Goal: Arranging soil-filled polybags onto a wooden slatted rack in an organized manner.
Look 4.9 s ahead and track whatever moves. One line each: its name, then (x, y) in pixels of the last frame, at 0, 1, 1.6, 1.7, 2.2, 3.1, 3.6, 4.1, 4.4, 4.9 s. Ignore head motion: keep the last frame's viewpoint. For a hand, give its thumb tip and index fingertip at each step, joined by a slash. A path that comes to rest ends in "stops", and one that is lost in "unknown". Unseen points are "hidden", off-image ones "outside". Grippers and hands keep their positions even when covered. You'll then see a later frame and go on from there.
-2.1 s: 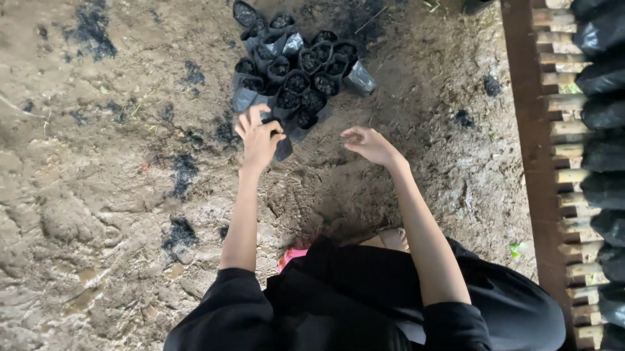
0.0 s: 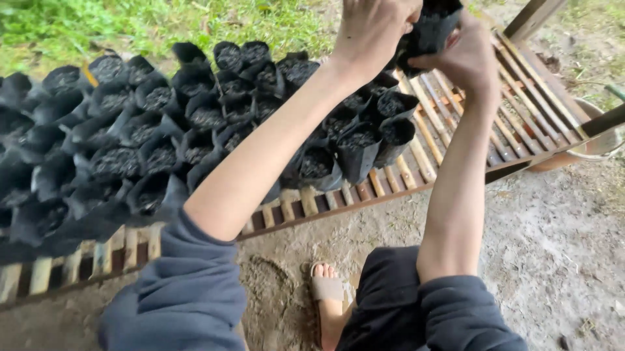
black soil-filled polybag: (430, 31) (397, 62) (400, 58) (397, 55) (400, 60) stops
left hand: (400, 11)/(403, 21) (356, 59)/(352, 49) (361, 53)/(355, 48) (362, 54)/(353, 47) (357, 60)/(348, 45) (274, 104)/(263, 92) (28, 306)/(23, 292) outside outside outside
right hand: (409, 58)/(426, 27) (397, 84)/(401, 78) (399, 84)/(397, 75) (393, 84)/(398, 73) (412, 74)/(421, 62) (318, 107)/(322, 83) (7, 271)/outside outside outside outside

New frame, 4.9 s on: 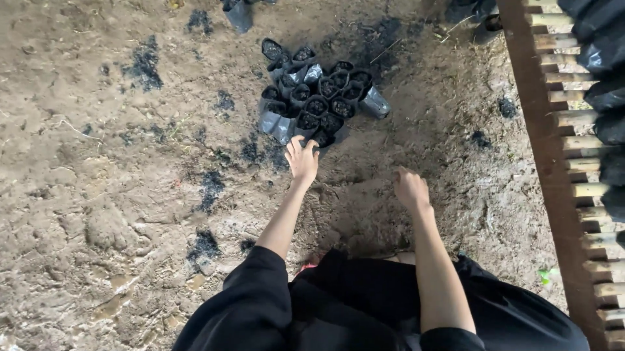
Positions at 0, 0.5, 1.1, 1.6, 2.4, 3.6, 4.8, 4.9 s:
black soil-filled polybag: (321, 140) (318, 141) (401, 153) (485, 145) outside outside outside outside
left hand: (317, 154)/(315, 147) (319, 154)/(317, 152) (402, 158)/(398, 154) (497, 152)/(491, 149) outside outside outside outside
right hand: (398, 181)/(395, 175) (385, 186)/(385, 179) (392, 170)/(408, 153) (447, 167)/(471, 152) outside outside outside outside

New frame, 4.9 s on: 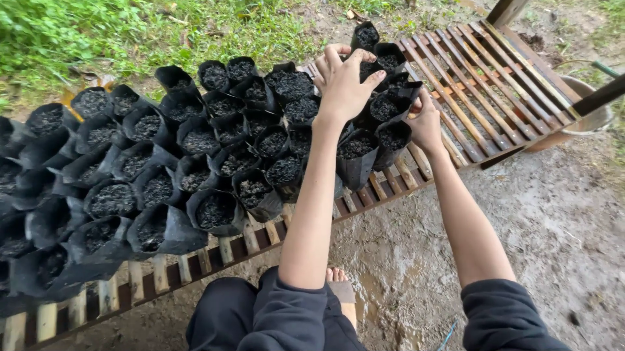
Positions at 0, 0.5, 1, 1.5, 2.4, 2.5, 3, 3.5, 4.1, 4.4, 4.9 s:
left hand: (383, 73)/(369, 64) (390, 86)/(374, 78) (384, 84)/(372, 73) (355, 102)/(341, 84) outside outside outside outside outside outside outside
right hand: (397, 116)/(404, 90) (398, 122)/(399, 95) (419, 127)/(418, 92) (400, 120)/(395, 97) outside outside outside outside outside outside outside

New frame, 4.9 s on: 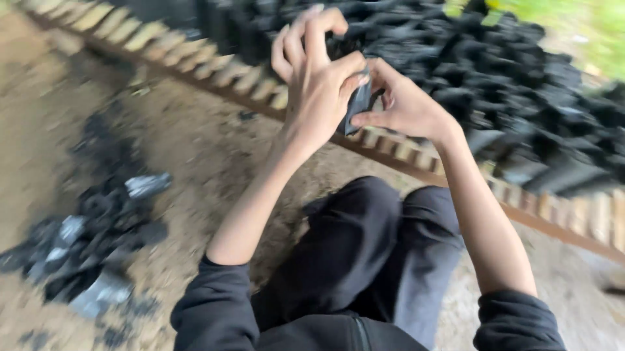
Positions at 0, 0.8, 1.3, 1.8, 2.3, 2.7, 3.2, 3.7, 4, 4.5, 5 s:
black soil-filled polybag: (355, 93) outside outside outside outside outside outside stops
left hand: (358, 77)/(349, 79) outside outside outside outside outside outside outside outside outside outside
right hand: (352, 122)/(353, 79) outside (599, 196)/outside (608, 195)/outside (610, 194)/outside (613, 189)/outside (615, 188)/outside outside (622, 184)/outside (596, 192)/outside (601, 204)/outside

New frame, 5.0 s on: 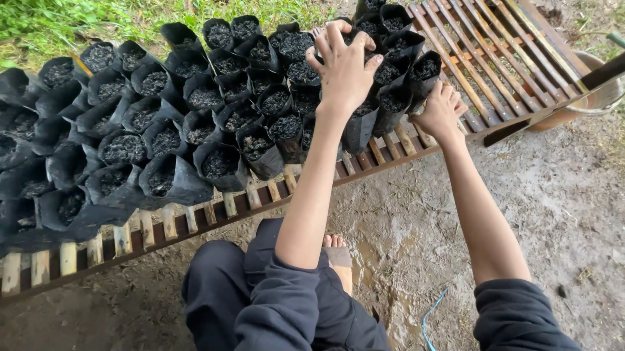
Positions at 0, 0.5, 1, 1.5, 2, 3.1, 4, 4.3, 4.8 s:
black soil-filled polybag: (424, 75) (433, 65) stops
black soil-filled polybag: hidden hidden hidden outside outside outside (476, 76) (470, 95) (435, 103)
left hand: (380, 58)/(368, 51) (328, 115)/(318, 108) (93, 314)/(88, 306) outside outside outside (448, 106)/(445, 106) (460, 114)/(459, 111) (425, 111)/(422, 114)
right hand: (409, 117)/(438, 80) (354, 122)/(359, 105) (113, 297)/(103, 278) outside outside outside (431, 106)/(450, 88) (445, 114)/(462, 109) (409, 128)/(430, 120)

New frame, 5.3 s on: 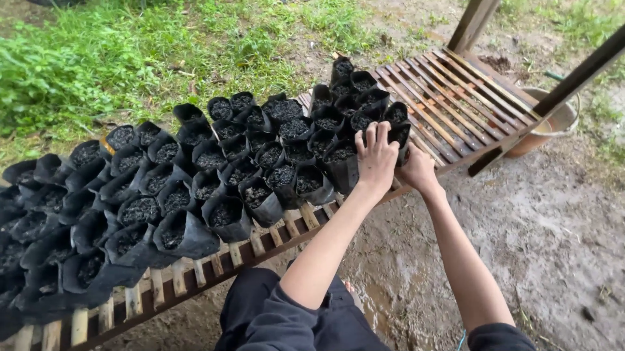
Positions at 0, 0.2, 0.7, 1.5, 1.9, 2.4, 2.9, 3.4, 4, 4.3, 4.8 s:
left hand: (389, 156)/(392, 154) (391, 156)/(392, 155) (391, 150)/(388, 145) (385, 148)/(386, 143) (384, 143)/(385, 140) (380, 152)/(382, 139) (201, 227)/(203, 216) outside outside outside outside
right hand: (391, 168)/(403, 157) (393, 170)/(403, 158) (388, 164)/(399, 161) (390, 169)/(402, 161) (392, 163)/(398, 157) (393, 164)/(406, 157) (235, 196)/(250, 187) outside outside outside outside

